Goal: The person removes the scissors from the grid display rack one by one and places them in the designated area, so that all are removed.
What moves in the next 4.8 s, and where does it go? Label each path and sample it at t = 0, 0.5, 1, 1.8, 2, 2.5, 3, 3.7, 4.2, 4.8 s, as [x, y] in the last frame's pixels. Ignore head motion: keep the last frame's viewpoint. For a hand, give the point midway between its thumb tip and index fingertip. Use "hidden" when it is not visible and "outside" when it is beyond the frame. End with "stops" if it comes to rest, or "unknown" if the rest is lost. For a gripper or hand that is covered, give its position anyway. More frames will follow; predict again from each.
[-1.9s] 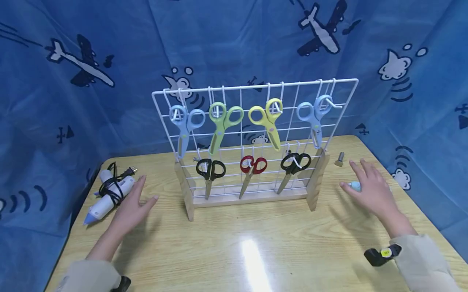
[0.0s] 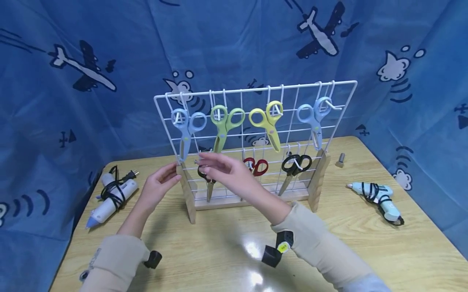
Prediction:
light blue scissors: [186, 133] [186, 133] [184, 134] [183, 146] [182, 169] [188, 226] [190, 264] [192, 275] stops
right hand: [204, 162] [192, 145] [186, 145] [186, 157] [185, 179] [191, 229] [195, 266] [198, 279] stops

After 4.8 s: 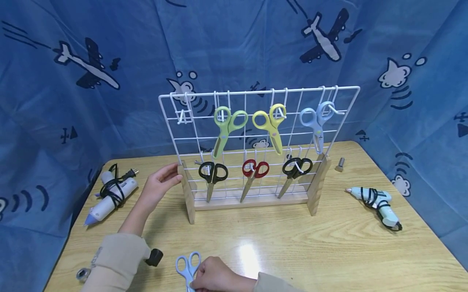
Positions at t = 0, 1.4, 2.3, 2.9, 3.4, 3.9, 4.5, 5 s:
green scissors: [224, 131] [224, 131] [224, 131] [224, 131] [224, 133] [224, 134] [225, 141] [221, 185]
right hand: [196, 281] [207, 237] [237, 142] [230, 140] [227, 140] [225, 141] [226, 150] [225, 189]

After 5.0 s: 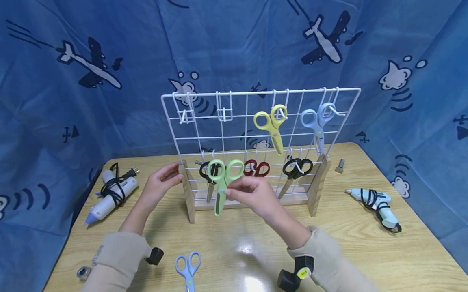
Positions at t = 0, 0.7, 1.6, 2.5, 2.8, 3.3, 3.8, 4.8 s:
green scissors: [222, 185] [216, 250] [215, 267] stops
right hand: [226, 189] [219, 247] [218, 266] [216, 267] [216, 268] [216, 266] [227, 248] [289, 145]

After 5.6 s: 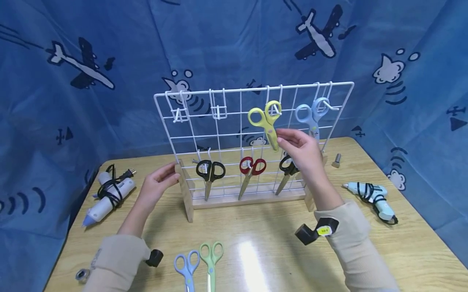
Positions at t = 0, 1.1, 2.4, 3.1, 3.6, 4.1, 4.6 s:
yellow scissors: [268, 127] [268, 130] [257, 183] [243, 241] [239, 254] [238, 259] [237, 260]
right hand: [274, 136] [271, 138] [262, 191] [248, 244] [244, 257] [241, 261] [241, 262]

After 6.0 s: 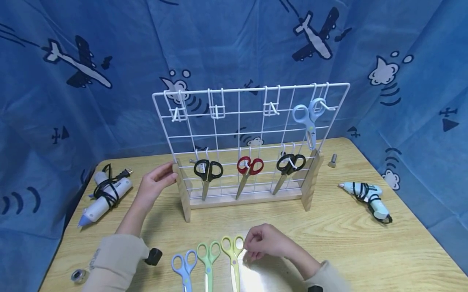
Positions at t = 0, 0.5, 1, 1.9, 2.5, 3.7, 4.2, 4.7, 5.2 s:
light blue scissors: [310, 125] [310, 125] [310, 125] [310, 126] [312, 127] [300, 175] [288, 207] [272, 234] [266, 247]
right hand: [246, 242] [298, 181] [327, 137] [309, 132] [311, 135] [303, 184] [289, 213] [274, 237] [269, 249]

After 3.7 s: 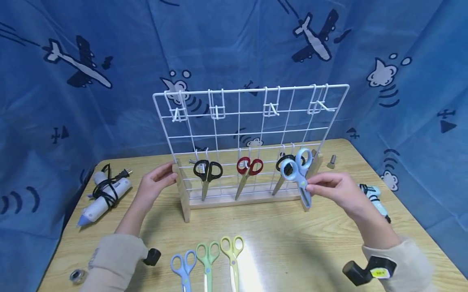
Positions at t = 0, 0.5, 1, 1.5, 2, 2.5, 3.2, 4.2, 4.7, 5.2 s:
light blue scissors: [300, 176] [287, 207] [271, 235] [265, 248] [263, 255] [259, 255] stops
right hand: [302, 185] [289, 213] [273, 238] [268, 250] [266, 257] [261, 257] [260, 260] [261, 259] [250, 243] [229, 208]

